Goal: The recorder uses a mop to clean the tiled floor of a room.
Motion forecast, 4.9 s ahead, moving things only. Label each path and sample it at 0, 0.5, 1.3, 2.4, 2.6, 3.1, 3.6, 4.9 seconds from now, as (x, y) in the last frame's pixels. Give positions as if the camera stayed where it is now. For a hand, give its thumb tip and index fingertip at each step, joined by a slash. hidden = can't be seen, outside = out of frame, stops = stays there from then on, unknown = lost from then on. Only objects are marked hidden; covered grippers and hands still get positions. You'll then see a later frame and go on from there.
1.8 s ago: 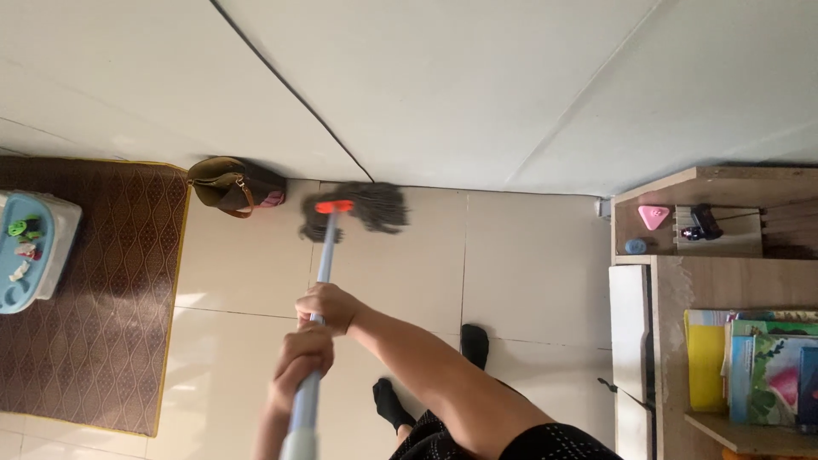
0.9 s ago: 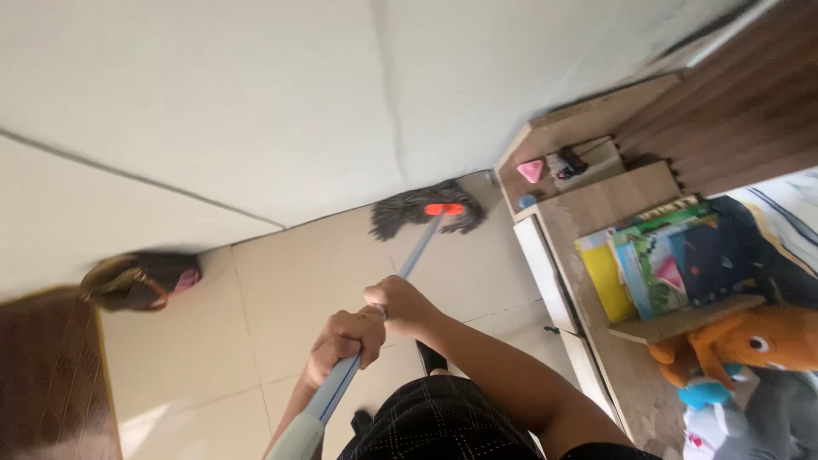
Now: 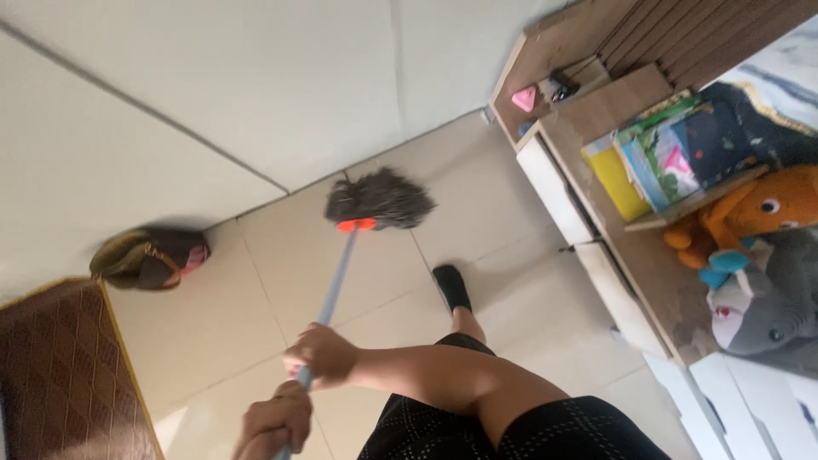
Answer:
string mop with light blue handle: (339, 279) (255, 370) (555, 292) (348, 448) outside outside (489, 407) (615, 371)
left hand: (281, 430)/(286, 438) outside (531, 393)/(535, 396) outside outside outside outside outside
right hand: (283, 383)/(299, 373) (248, 446)/(255, 438) (501, 351)/(518, 344) outside outside outside outside (520, 374)/(538, 387)

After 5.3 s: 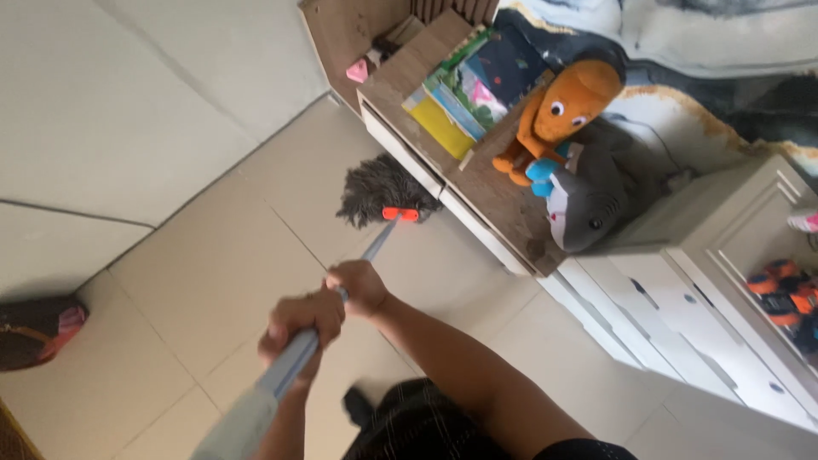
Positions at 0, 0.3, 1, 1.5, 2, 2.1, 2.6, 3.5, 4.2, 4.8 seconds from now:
string mop with light blue handle: (373, 248) (389, 300) (425, 346) (369, 225) (391, 276) (401, 299) (302, 379) (283, 395) (381, 290) outside
left hand: (267, 326)/(318, 345) (281, 378)/(324, 396) (320, 422)/(333, 441) (265, 303)/(299, 322) (284, 357)/(307, 378) (287, 380)/(310, 400) outside unknown
right hand: (318, 288)/(335, 288) (324, 325)/(342, 322) (350, 354)/(368, 364) (301, 264)/(318, 268) (321, 318)/(331, 315) (329, 337)/(340, 334) outside/(243, 455) outside (360, 326)/(375, 321) outside

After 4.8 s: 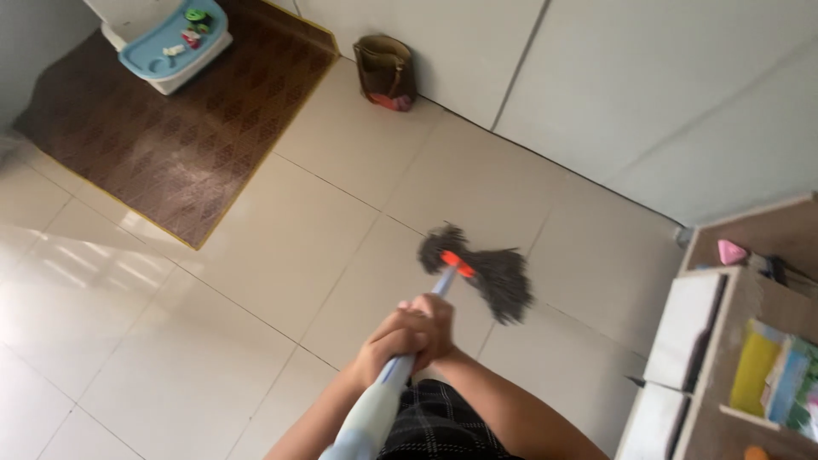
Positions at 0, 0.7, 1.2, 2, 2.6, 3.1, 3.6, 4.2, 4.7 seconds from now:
string mop with light blue handle: (442, 285) (332, 220) (519, 274) (539, 176) (427, 123) (575, 137) (704, 206) (503, 145) (323, 136)
left hand: (421, 343)/(417, 356) (308, 266)/(315, 286) (472, 288)/(462, 312) (450, 156)/(478, 200) (444, 165)/(440, 192) (532, 133)/(521, 179) (649, 171)/(644, 210) (443, 140)/(441, 175) (289, 150)/(297, 184)
right hand: (408, 296)/(423, 309) (308, 256)/(322, 263) (457, 298)/(467, 292) (465, 201)/(482, 205) (403, 176)/(418, 178) (499, 179)/(512, 180) (617, 213)/(632, 221) (437, 171)/(450, 175) (284, 186)/(287, 184)

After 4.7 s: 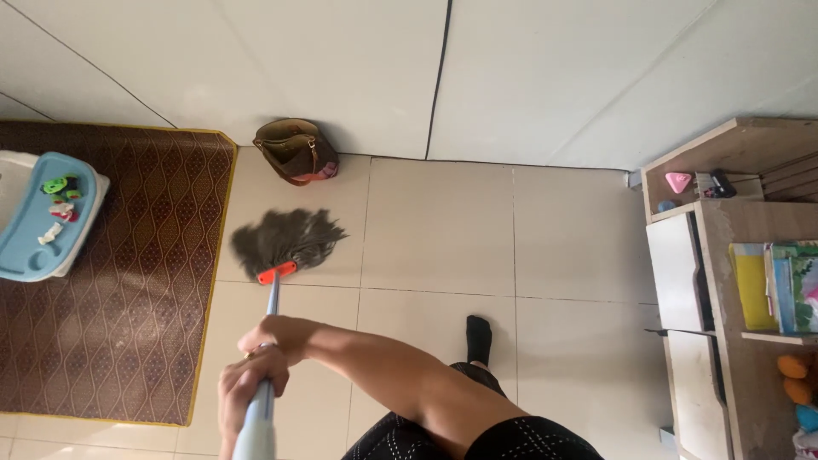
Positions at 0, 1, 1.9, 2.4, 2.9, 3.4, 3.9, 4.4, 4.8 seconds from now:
string mop with light blue handle: (274, 300) (575, 201) (499, 279) (453, 272) (591, 222) (720, 283) (637, 265) (406, 277) (293, 304)
left hand: (254, 370)/(278, 384) (583, 258)/(569, 275) (467, 353)/(473, 351) (417, 339)/(419, 357) (592, 280)/(578, 301) (685, 294)/(671, 315) (602, 296)/(587, 322) (377, 361)/(396, 358) (297, 359)/(317, 365)
right hand: (256, 363)/(259, 361) (524, 256)/(536, 251) (437, 308)/(453, 307) (406, 319)/(412, 315) (539, 265)/(551, 268) (639, 293)/(647, 298) (546, 286)/(566, 291) (362, 329)/(383, 327) (285, 345)/(295, 345)

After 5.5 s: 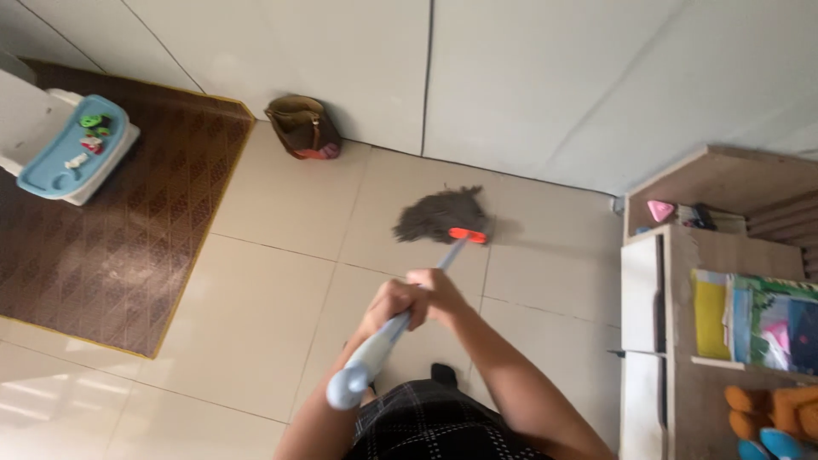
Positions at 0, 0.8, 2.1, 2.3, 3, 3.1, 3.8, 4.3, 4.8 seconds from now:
string mop with light blue handle: (449, 258) (499, 301) (129, 316) (185, 308) (459, 335) (514, 354) (453, 359) (247, 346) (191, 329)
left hand: (407, 300)/(411, 323) (440, 338)/(440, 357) (70, 403)/(111, 412) (119, 392)/(159, 406) (387, 377)/(390, 406) (442, 379)/(439, 405) (347, 393)/(345, 407) (85, 428)/(108, 430) (97, 400)/(121, 399)
right hand: (404, 297)/(416, 296) (445, 316)/(459, 321) (135, 386)/(144, 376) (177, 377)/(189, 365) (395, 360)/(409, 360) (445, 366)/(457, 365) (381, 352)/(393, 358) (184, 371)/(195, 368) (147, 376)/(156, 367)

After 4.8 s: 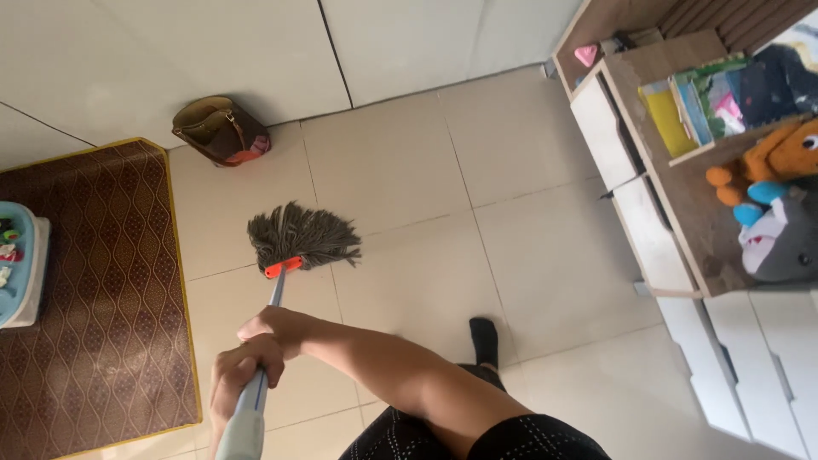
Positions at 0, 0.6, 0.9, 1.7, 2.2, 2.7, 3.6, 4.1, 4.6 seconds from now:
string mop with light blue handle: (277, 293) (519, 215) (629, 208) (508, 246) (376, 305) (455, 281) (721, 236) (606, 254) (419, 310)
left hand: (244, 366)/(260, 365) (506, 282)/(504, 306) (591, 259)/(590, 279) (461, 330)/(478, 331) (322, 406)/(343, 404) (400, 368)/(412, 384) (694, 292)/(683, 309) (606, 353)/(584, 355) (414, 424)/(428, 419)
right hand: (256, 362)/(259, 351) (473, 278)/(482, 269) (553, 252)/(568, 247) (449, 299)/(456, 292) (343, 372)/(344, 362) (404, 344)/(408, 336) (629, 274)/(647, 273) (532, 311)/(545, 305) (388, 373)/(398, 366)

